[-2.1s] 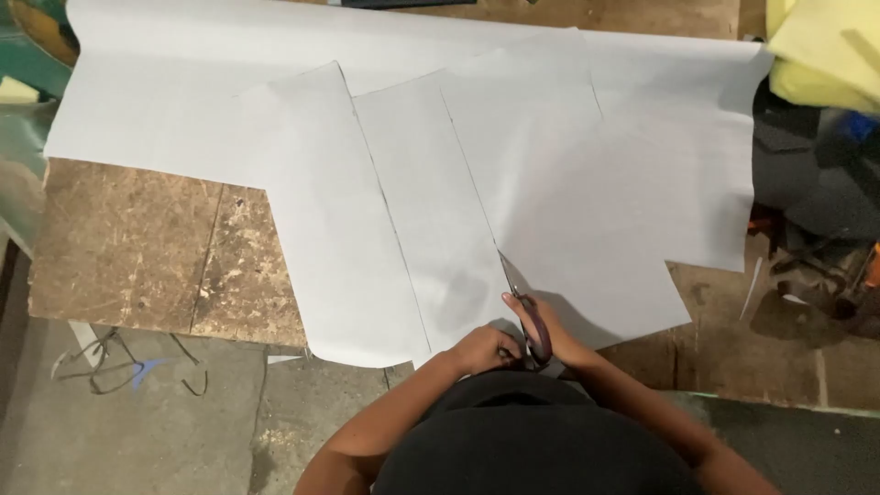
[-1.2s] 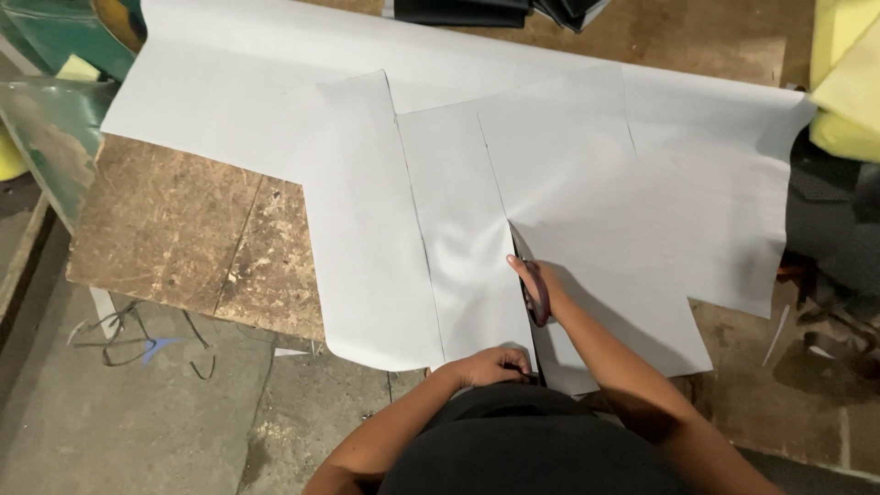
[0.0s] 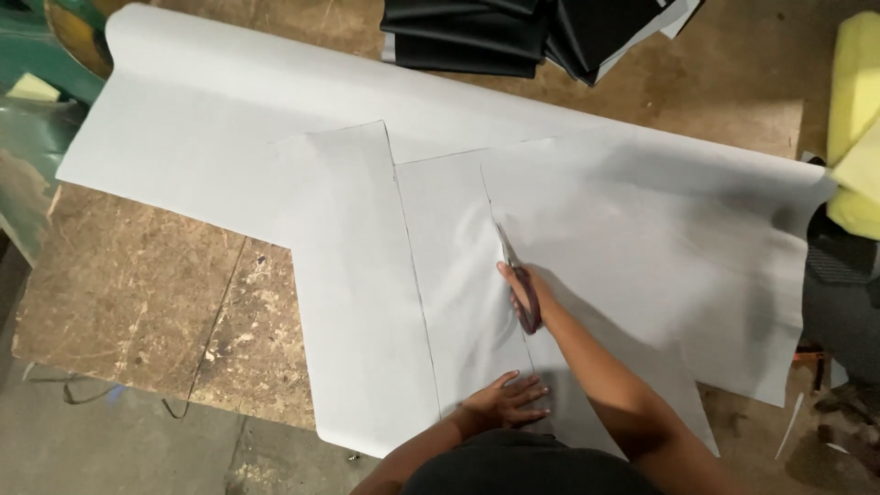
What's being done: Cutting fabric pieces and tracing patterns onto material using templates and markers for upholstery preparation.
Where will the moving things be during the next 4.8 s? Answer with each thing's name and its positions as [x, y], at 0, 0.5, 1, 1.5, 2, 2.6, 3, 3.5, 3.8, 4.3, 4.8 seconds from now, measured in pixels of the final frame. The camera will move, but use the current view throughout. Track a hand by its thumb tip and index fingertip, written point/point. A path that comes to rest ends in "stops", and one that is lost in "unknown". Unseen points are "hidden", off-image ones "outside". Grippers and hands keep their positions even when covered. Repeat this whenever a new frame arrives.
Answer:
brown-handled scissors: [518, 282] [479, 209] [464, 167] [655, 172] [805, 458] outside stops
wide rectangular black vinyl piece with white backing: [605, 296] [605, 296] [605, 296] [605, 296] [605, 296] [577, 302] [616, 314] [614, 252] [599, 264] [612, 413] [580, 362]
narrow black vinyl strip with white backing: [461, 282] [464, 285] [461, 282] [470, 259] [289, 264] [300, 269] stops
left hand: [532, 421]/[552, 409] [541, 413]/[548, 407] [537, 410]/[547, 404] [534, 399]/[525, 392] [195, 245]/[173, 250] [534, 447]/[578, 414] [557, 462]/[558, 378] [530, 259]/[542, 227] [665, 406]/[664, 317] [692, 456]/[690, 437] [595, 351]/[591, 352]
right hand: [497, 262]/[507, 287] [482, 208]/[492, 237] [463, 167]/[478, 188] [586, 106]/[582, 135] [751, 408]/[773, 414] [655, 390]/[672, 387] [702, 453]/[762, 373] [837, 274]/[824, 290] [661, 399]/[723, 352] [751, 466]/[741, 434] [712, 403]/[701, 392]

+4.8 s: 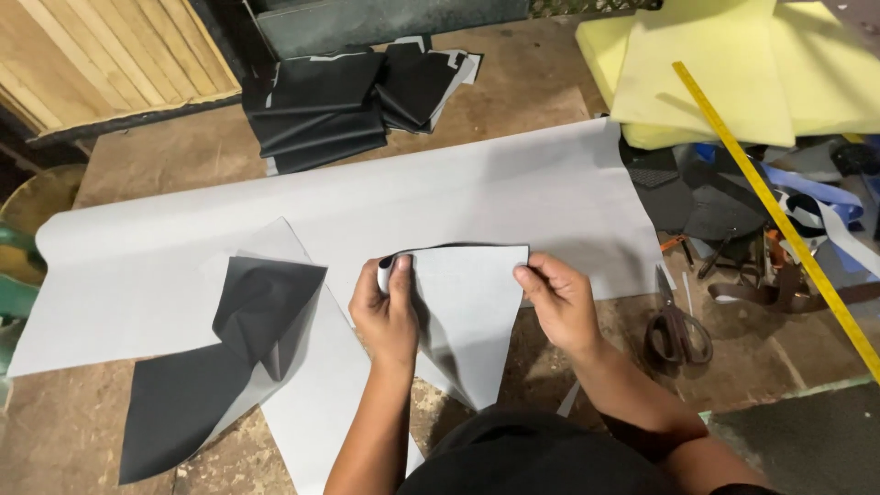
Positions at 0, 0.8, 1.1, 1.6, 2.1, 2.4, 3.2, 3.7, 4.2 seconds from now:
brown-handled scissors: [674, 327] [674, 327] [674, 327] [674, 327] [671, 320] [670, 316] [529, 347] [596, 318] [614, 336]
wide rectangular black vinyl piece with white backing: [465, 309] [466, 311] [467, 312] [475, 332] [492, 342] [489, 357] [481, 377] [492, 356] [471, 374]
left hand: [400, 260]/[403, 265] [415, 261]/[395, 270] [415, 262]/[395, 271] [389, 277]/[393, 279] [479, 321]/[479, 321] [485, 333]/[486, 335] [485, 337]/[482, 336] [461, 347]/[454, 347] outside
right hand: [520, 273]/[515, 271] [520, 267]/[503, 245] [525, 274]/[510, 258] [533, 304]/[521, 314] [656, 344]/[667, 326] [665, 335]/[695, 318] [521, 386]/[520, 327] [590, 327]/[601, 310] [524, 306]/[523, 308]

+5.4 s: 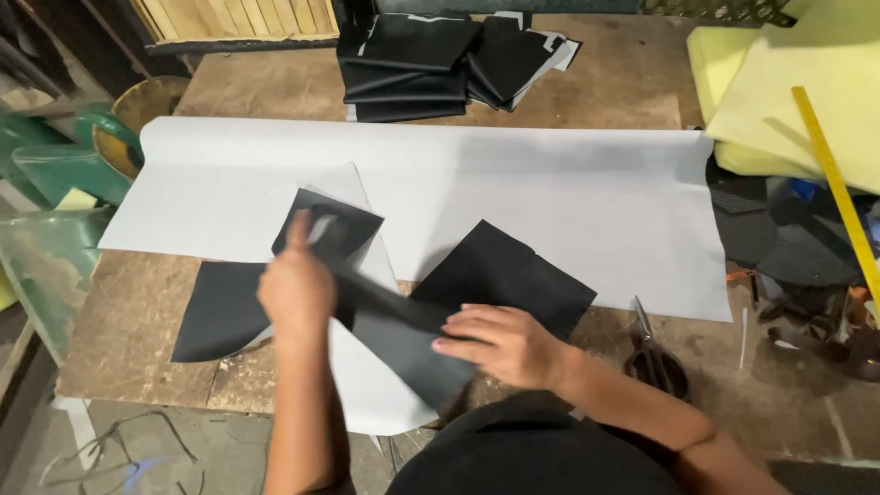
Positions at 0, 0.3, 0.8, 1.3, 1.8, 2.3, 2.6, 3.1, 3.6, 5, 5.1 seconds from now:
wide rectangular black vinyl piece with white backing: [447, 309] [454, 310] [494, 288] [479, 289] [493, 268] [479, 303] [465, 302] [456, 303] [451, 302] [479, 301] [496, 288]
left hand: [301, 266]/[304, 220] [309, 290]/[323, 240] [459, 225]/[476, 209] [413, 212]/[394, 182] [429, 168]/[389, 127] [346, 267]/[347, 258] [365, 308]/[392, 282] [390, 343]/[397, 316] [380, 318]/[371, 317] [406, 289]/[413, 288] [385, 264]/[394, 257]
right hand: [472, 369]/[437, 345] [434, 420]/[421, 393] [476, 305]/[498, 259] [506, 297]/[510, 274] [456, 273]/[474, 240] [479, 309]/[464, 289] [445, 361]/[436, 353] [443, 276]/[453, 267] [474, 266]/[486, 249] [535, 294]/[558, 299] [510, 351]/[528, 350]

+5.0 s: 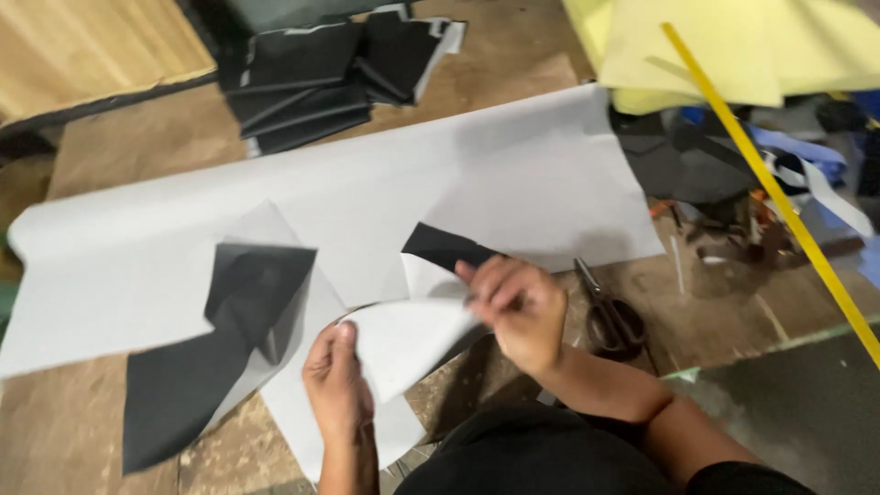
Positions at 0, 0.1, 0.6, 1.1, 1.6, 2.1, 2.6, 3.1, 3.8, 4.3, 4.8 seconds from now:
brown-handled scissors: [606, 313] [606, 313] [600, 302] [533, 294] [431, 334] [441, 333] [621, 282] [663, 304] stops
long yellow ruler: [777, 203] [777, 203] [777, 203] [777, 203] [777, 203] [777, 203] [777, 203] [777, 203] [763, 192] [759, 212] [706, 247]
wide rectangular black vinyl piece with white backing: [419, 323] [432, 307] [425, 304] [406, 307] [375, 328] [395, 316] [402, 227] [371, 223] [462, 276] [444, 269] [450, 271]
left hand: [346, 330]/[354, 326] [313, 313]/[323, 302] [431, 299]/[436, 300] [429, 314]/[433, 312] [391, 327]/[393, 322] [382, 325]/[390, 322] [317, 197]/[312, 192] [443, 377]/[420, 376] [453, 294]/[461, 260] [440, 251]/[443, 250] [506, 290]/[506, 269]
right hand: [469, 305]/[490, 306] [457, 374]/[473, 366] [597, 293]/[596, 307] [547, 308]/[524, 307] [426, 376]/[433, 316] [431, 366]/[436, 318] [622, 298]/[621, 278] [694, 218]/[713, 215] [759, 256]/[791, 257] [781, 272]/[801, 261] [770, 309]/[756, 310]

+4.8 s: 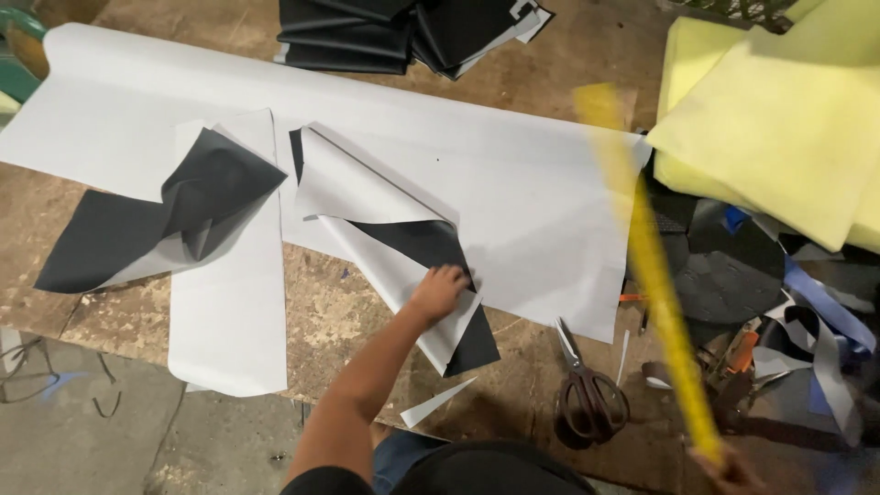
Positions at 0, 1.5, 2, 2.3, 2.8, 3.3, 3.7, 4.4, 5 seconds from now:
long yellow ruler: [677, 351] [492, 301] [491, 327] [490, 366] [465, 371] [449, 353] [452, 348] [462, 360] [404, 311]
wide rectangular black vinyl piece with white backing: [406, 247] [402, 270] [418, 307] [413, 306] [400, 302] stops
marking pen: hidden hidden hidden hidden hidden hidden hidden [543, 374] [325, 208]
left hand: [454, 292]/[466, 273] [389, 366]/[391, 338] [413, 367]/[415, 344] [297, 286]/[276, 256] [334, 254]/[312, 232] [337, 256]/[314, 231] [338, 254]/[314, 231] [342, 268]/[313, 237] [343, 260]/[315, 234]
right hand: [706, 445]/[694, 438] [528, 363]/[541, 352] [527, 394]/[540, 377] [552, 439]/[553, 411] [510, 419]/[514, 395] [551, 452]/[563, 438] [562, 449]/[570, 435] [542, 395]/[545, 360] [316, 208]/[308, 206]

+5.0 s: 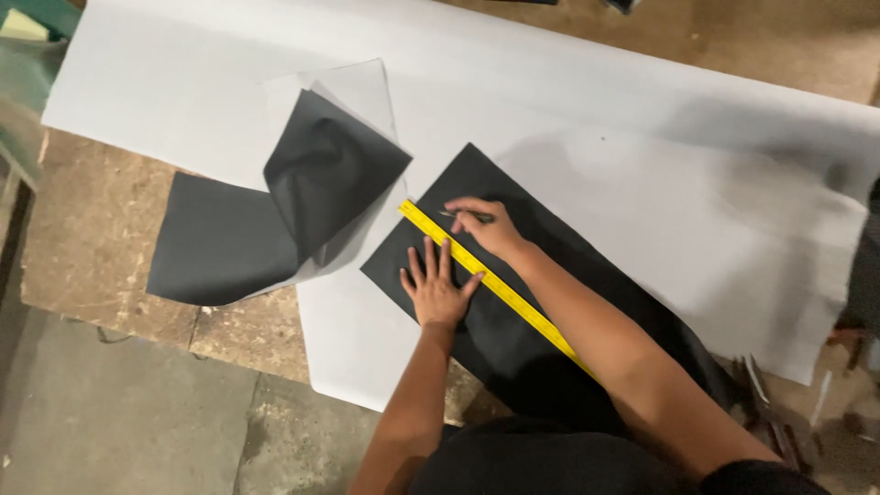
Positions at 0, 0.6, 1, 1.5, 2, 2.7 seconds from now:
long yellow ruler: [571, 351] [583, 360] [612, 383] [751, 380] outside outside
wide rectangular black vinyl piece with white backing: [536, 309] [536, 309] [536, 309] [547, 315] [544, 326] [558, 322]
marking pen: [467, 216] [531, 290] [723, 469] [825, 483] outside outside
left hand: [484, 275]/[446, 239] [485, 277]/[448, 239] [486, 277]/[448, 243] [667, 393]/[672, 380] [705, 369]/[723, 346] [691, 358]/[704, 349]
right hand: [457, 215]/[446, 212] [514, 288]/[510, 289] [699, 469]/[699, 454] [794, 451]/[824, 454] outside outside

